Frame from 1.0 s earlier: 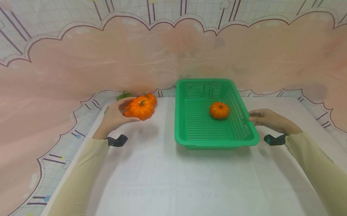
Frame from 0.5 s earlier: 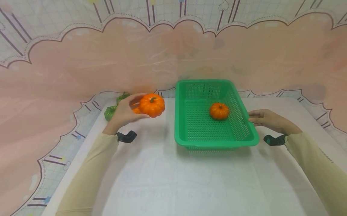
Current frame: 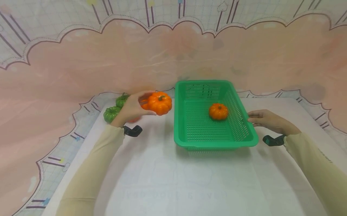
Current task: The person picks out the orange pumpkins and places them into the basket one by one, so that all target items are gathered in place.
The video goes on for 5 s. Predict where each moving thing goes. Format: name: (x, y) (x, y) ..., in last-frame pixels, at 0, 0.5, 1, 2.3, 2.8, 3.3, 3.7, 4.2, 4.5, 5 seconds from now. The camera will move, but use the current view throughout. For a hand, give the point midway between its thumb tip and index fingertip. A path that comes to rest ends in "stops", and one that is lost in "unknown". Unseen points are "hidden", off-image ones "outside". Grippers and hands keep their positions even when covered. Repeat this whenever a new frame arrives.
orange pumpkin: (160, 103) (165, 100) (177, 96) (216, 102) (223, 110) (226, 117) (226, 121) (228, 125) (228, 127) (227, 130)
left hand: (153, 103) (159, 99) (170, 95) (209, 100) (217, 108) (220, 114) (220, 119) (223, 123) (223, 124) (222, 127)

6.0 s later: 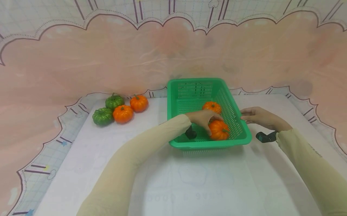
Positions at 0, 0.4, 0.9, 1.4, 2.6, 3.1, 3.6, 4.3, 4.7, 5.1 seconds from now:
left hand: (214, 128) (215, 128) (215, 129) (214, 131) (215, 127) (216, 123) (217, 118) (210, 109) (205, 103) (193, 92)

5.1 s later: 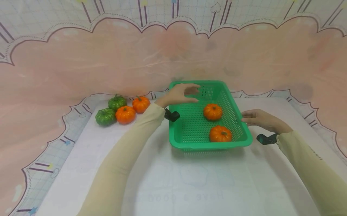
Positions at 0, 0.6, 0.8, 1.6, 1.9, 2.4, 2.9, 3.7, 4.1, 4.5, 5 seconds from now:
left hand: (195, 94) (170, 86) (163, 87) (139, 94) (132, 98) (126, 104) (122, 107) (118, 110) (118, 111) stops

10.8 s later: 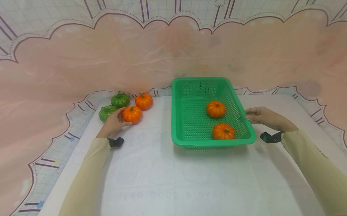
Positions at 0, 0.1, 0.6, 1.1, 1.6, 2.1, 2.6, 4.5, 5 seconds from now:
orange pumpkin: (132, 115) (132, 115) (132, 115) (131, 115) (131, 115) (130, 110) (130, 104) hidden hidden
left hand: (126, 115) (126, 115) (125, 115) (125, 115) (124, 115) (123, 109) (124, 104) unknown

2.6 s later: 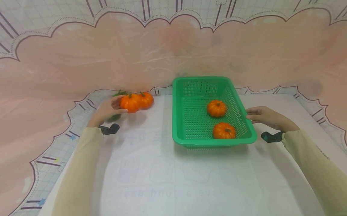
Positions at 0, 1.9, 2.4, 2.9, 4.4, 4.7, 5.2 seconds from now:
orange pumpkin: (131, 103) hidden hidden hidden (217, 111) stops

